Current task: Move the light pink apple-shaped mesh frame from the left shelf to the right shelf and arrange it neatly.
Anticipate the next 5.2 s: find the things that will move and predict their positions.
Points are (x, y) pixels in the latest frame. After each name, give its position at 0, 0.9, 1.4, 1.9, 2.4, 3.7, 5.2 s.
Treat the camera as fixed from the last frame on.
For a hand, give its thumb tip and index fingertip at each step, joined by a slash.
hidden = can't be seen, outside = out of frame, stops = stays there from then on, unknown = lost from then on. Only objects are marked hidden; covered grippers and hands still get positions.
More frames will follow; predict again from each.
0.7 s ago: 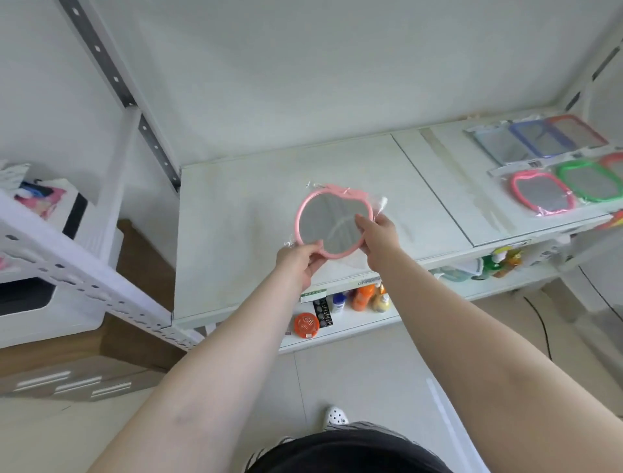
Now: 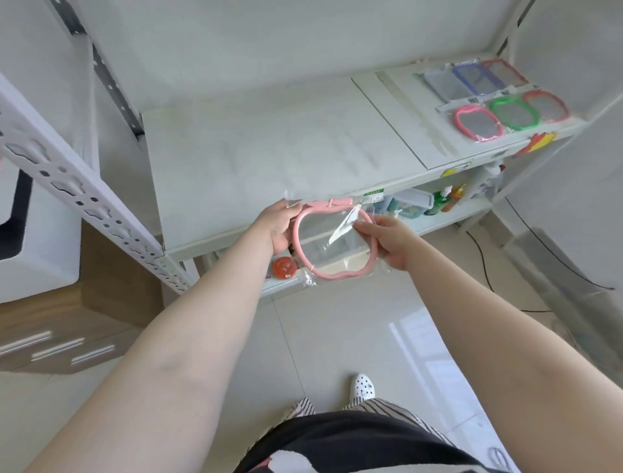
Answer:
light pink apple-shaped frame: (335, 241) (474, 192) (469, 150) (455, 129) (444, 127) (441, 133) (436, 134)
left hand: (302, 208)/(308, 205) (446, 174)/(446, 165) (445, 136)/(447, 125) (437, 116)/(428, 107) (427, 116)/(424, 105) (448, 124)/(432, 105) (497, 118)/(479, 102)
right hand: (354, 224)/(352, 226) (511, 203)/(511, 203) (502, 158)/(501, 158) (486, 135)/(487, 135) (471, 131)/(471, 135) (475, 122)/(481, 123) (518, 108)/(526, 99)

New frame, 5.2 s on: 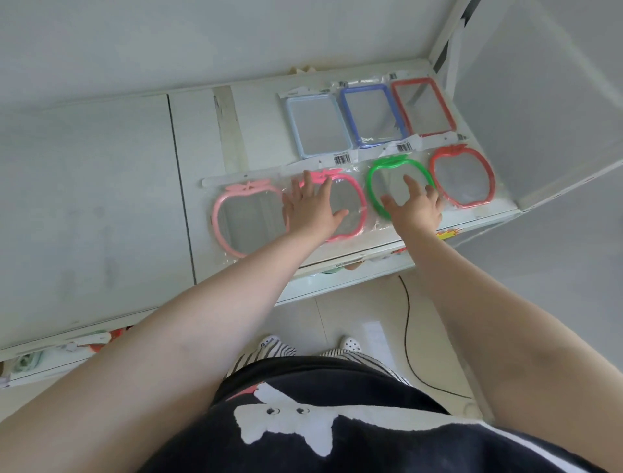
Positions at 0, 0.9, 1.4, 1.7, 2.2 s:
left hand: (344, 209)/(328, 174) (367, 206)/(350, 170) (378, 208)/(362, 176) stops
right hand: (388, 194)/(410, 175) (410, 188)/(417, 165) (437, 189)/(441, 171) stops

